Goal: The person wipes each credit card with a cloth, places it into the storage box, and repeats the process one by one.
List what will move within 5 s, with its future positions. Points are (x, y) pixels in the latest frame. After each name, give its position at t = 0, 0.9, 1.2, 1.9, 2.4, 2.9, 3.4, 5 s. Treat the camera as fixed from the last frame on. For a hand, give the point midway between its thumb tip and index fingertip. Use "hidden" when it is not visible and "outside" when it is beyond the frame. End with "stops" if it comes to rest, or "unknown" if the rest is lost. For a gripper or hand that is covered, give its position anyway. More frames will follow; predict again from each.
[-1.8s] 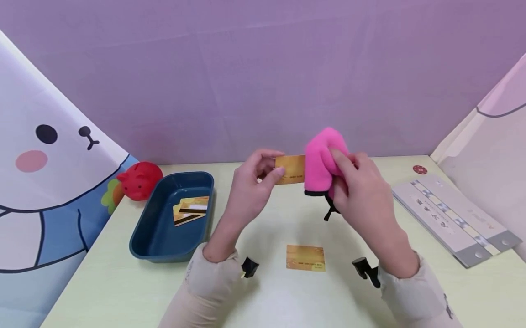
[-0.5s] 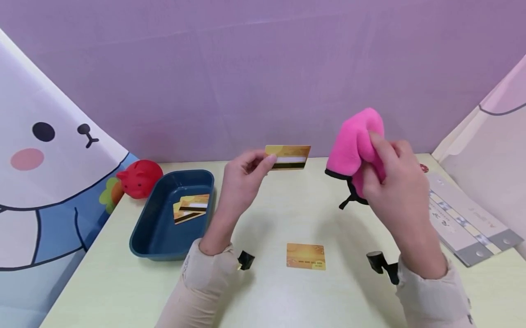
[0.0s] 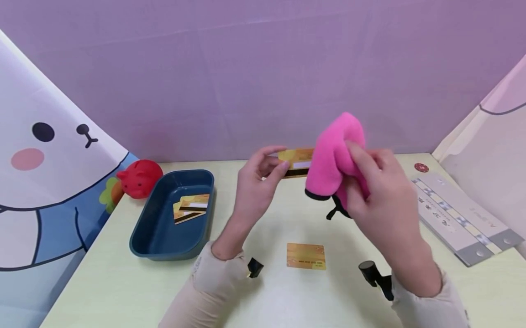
pink cloth with black trim: (336, 159) (345, 158) (355, 154) (298, 179) (315, 170) (341, 160) (352, 155) (347, 155)
gold credit card: (298, 162) (305, 167) (299, 161) (331, 163) (317, 168) (302, 174) (266, 166) (195, 201)
left hand: (286, 158) (292, 162) (281, 156) (292, 172) (297, 171) (287, 166) (247, 157) (197, 176)
right hand: (345, 160) (354, 159) (366, 153) (307, 181) (321, 173) (351, 161) (362, 156) (357, 154)

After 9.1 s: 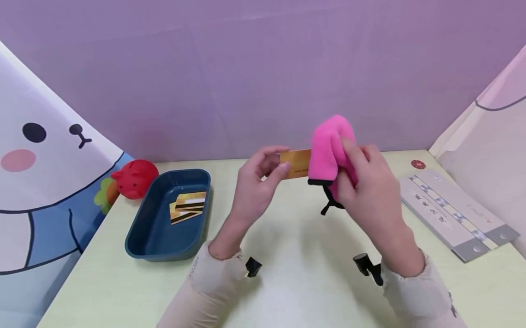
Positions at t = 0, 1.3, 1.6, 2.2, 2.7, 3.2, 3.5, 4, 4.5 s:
pink cloth with black trim: (332, 155) (306, 168) (323, 161) (355, 148) (356, 146) (355, 146) (355, 145) (329, 156) (309, 167)
gold credit card: (299, 163) hidden (296, 170) (294, 166) (287, 160) (284, 161) (282, 159) (295, 161) hidden
left hand: (286, 158) (292, 169) (292, 165) (276, 160) (275, 160) (273, 160) (268, 149) (282, 157) (294, 173)
right hand: (339, 154) (312, 169) (331, 161) (364, 145) (367, 143) (367, 141) (367, 141) (340, 154) (317, 168)

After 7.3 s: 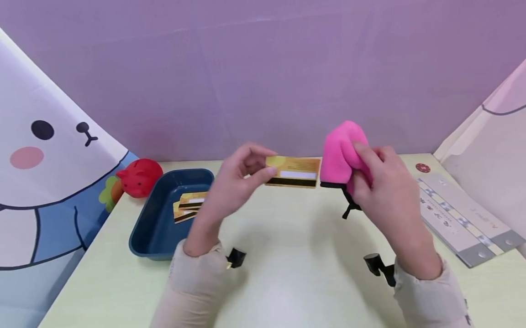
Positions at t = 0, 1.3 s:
gold credit card: (293, 171) (193, 201)
left hand: (273, 164) (181, 191)

